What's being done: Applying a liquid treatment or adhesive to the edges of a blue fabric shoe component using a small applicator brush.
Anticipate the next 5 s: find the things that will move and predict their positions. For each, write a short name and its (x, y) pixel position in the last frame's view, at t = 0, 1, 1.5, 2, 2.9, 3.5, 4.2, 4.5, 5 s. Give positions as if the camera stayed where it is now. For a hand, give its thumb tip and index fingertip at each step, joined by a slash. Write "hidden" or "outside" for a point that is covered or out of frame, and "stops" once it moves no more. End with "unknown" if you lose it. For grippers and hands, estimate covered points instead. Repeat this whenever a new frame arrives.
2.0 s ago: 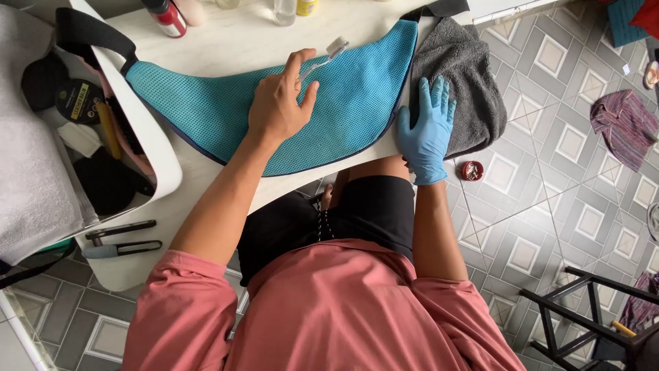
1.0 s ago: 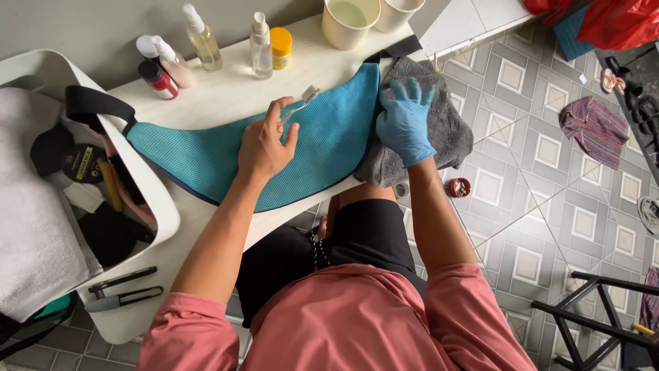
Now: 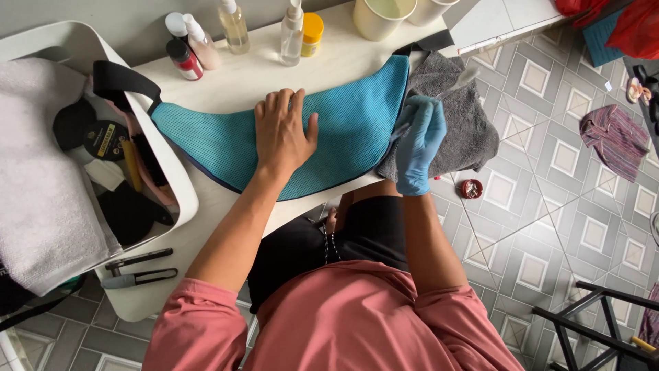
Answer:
clear toothbrush: (442, 94) (436, 98) (454, 103) (451, 99) (445, 104) (444, 104) (412, 109) (384, 82) (405, 125)
teal mesh waist bag: (299, 142) (307, 138) (309, 139) (313, 137) (311, 148) (309, 151) (303, 151) stops
left hand: (315, 117)/(302, 93) (314, 97)/(315, 95) (313, 95)/(315, 93) (316, 98)/(318, 96) (324, 124)/(324, 120) (338, 119)/(343, 122) (335, 113)/(337, 119) (330, 111)/(339, 119) (331, 118)/(340, 125)
right hand: (430, 104)/(405, 104) (428, 108)/(409, 105) (443, 113)/(426, 111) (442, 110)/(425, 108) (410, 114)/(419, 102) (408, 116)/(415, 113) (401, 109)/(402, 92) (392, 96)/(385, 78) (385, 117)/(400, 105)

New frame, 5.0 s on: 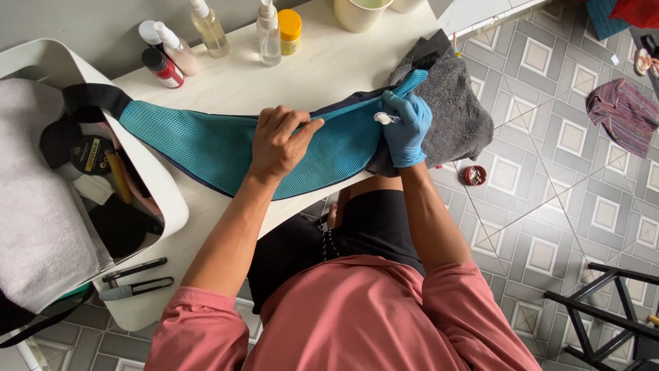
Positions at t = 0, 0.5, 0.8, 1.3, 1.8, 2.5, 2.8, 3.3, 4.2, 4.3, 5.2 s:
clear toothbrush: (392, 118) (396, 126) (396, 123) (382, 127) (362, 129) (382, 106) (380, 107) (403, 84) (387, 98) (390, 91) (429, 92)
left hand: (311, 117)/(321, 124) (329, 120)/(316, 99) (318, 119)/(316, 111) (318, 118)/(317, 112) (316, 121)/(317, 112) (318, 114)/(315, 117) stops
right hand: (371, 111)/(385, 98) (381, 106)/(386, 99) (381, 103)/(386, 97) (380, 129)/(393, 115) (369, 147)/(362, 125) (388, 117)/(380, 101) (384, 119)/(374, 106) (411, 92)/(399, 84) (394, 107)/(383, 103) (392, 101)/(386, 101) (397, 102)/(395, 92)

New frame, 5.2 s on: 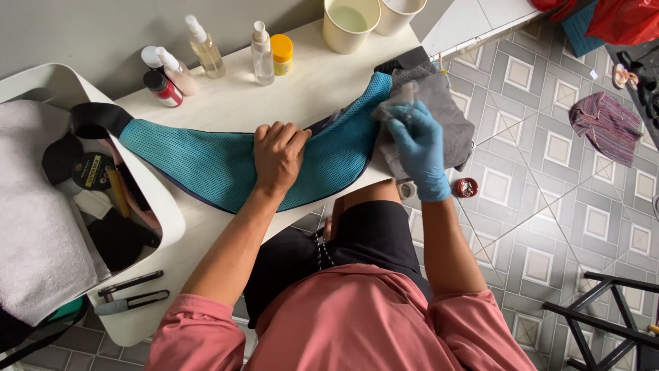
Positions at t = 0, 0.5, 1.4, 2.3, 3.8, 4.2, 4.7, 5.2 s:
clear toothbrush: (410, 106) (329, 113) (328, 111) (348, 96) (338, 134) (340, 137) (357, 146) (431, 183)
dark gray towel: (430, 122) (415, 122) (419, 121) (424, 121) (413, 117) (408, 108) (408, 114) (436, 125)
left hand: (312, 129)/(308, 135) (315, 133)/(310, 137) (311, 130)/(307, 134) (308, 130)/(306, 133) (325, 153)/(299, 112) (326, 157)/(298, 102) (320, 154)/(312, 98) (400, 132)/(416, 122)
right hand: (382, 116)/(379, 107) (334, 123)/(329, 119) (335, 120)/(335, 119) (360, 102)/(354, 96) (339, 139)/(334, 128) (334, 139)/(327, 133) (353, 161)/(339, 155) (391, 195)/(417, 202)

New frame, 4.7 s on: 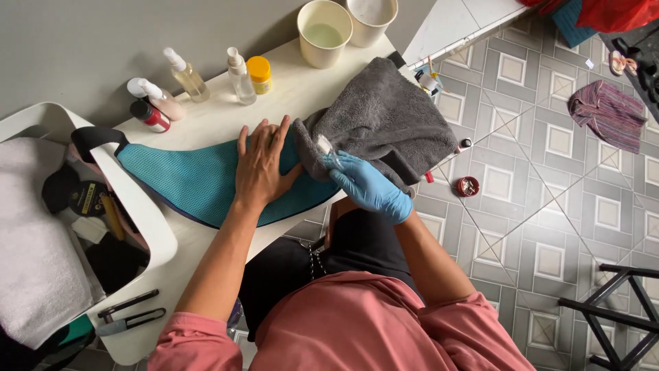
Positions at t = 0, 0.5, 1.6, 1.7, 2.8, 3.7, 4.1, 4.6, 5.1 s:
clear toothbrush: (334, 158) (411, 188) (600, 149) (571, 150) (413, 95) (399, 103) (414, 94) (404, 106) (396, 105)
dark gray towel: (379, 124) (404, 130) (516, 102) (492, 93) (402, 101) (399, 106) stops
left hand: (301, 168)/(286, 116) (373, 141)/(388, 131) unknown
right hand: (330, 173)/(318, 167) (373, 203)/(400, 208) (567, 163)/(563, 150) (542, 166)/(538, 153) (393, 116)/(390, 111) (392, 111)/(387, 101) (398, 109)/(394, 95) (391, 119)/(381, 108) (383, 118)/(375, 109)

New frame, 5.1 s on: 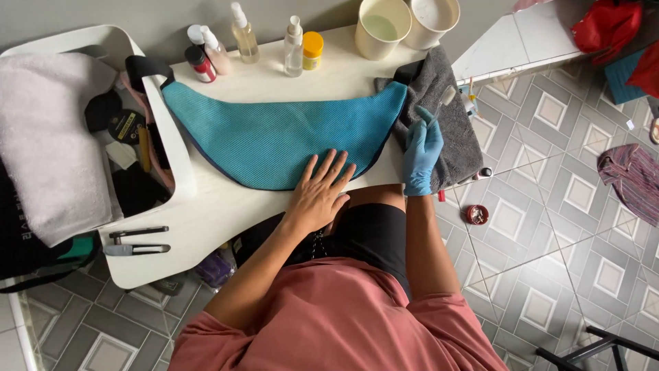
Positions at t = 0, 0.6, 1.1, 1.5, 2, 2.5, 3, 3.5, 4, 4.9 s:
clear toothbrush: (438, 111) (427, 109) (437, 111) (431, 108) (428, 107) (425, 106) (419, 107) stops
left hand: (348, 194)/(355, 164) (354, 191)/(353, 171) (381, 144)/(379, 113) (376, 142)/(378, 134) (354, 165)/(346, 125) (354, 149)/(341, 109) (340, 141)/(336, 112) (340, 141)/(336, 112) (341, 141)/(337, 112) (343, 140)/(346, 110)
right hand: (421, 121)/(416, 110) (415, 121)/(407, 112) (421, 121)/(412, 112) (416, 118)/(408, 109) (410, 119)/(402, 108) (408, 120)/(399, 110) (402, 121)/(394, 112) (400, 123)/(392, 113) (403, 124)/(393, 113) (408, 120)/(399, 113)

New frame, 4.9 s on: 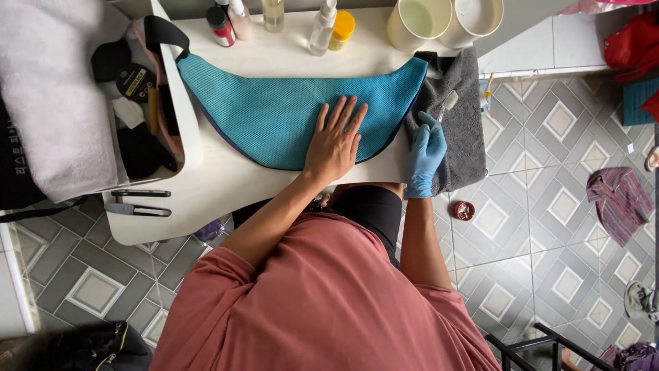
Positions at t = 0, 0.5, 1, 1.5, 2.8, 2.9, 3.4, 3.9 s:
clear toothbrush: (441, 115) (442, 115) (454, 107) (496, 25) (483, 24) (486, 24) (404, 117) (395, 121)
left hand: (357, 135)/(366, 105) (367, 146)/(356, 94) (303, 148)/(275, 109) (291, 145)/(265, 111) (290, 146)/(268, 113) (290, 146)/(269, 114) (332, 147)/(318, 109) (342, 152)/(327, 112)
right hand: (425, 125)/(418, 115) (426, 125)/(419, 114) (435, 127)/(438, 118) (504, 47)/(500, 35) (493, 33)/(484, 27) (499, 39)/(489, 29) (418, 135)/(411, 119) (405, 140)/(401, 123)

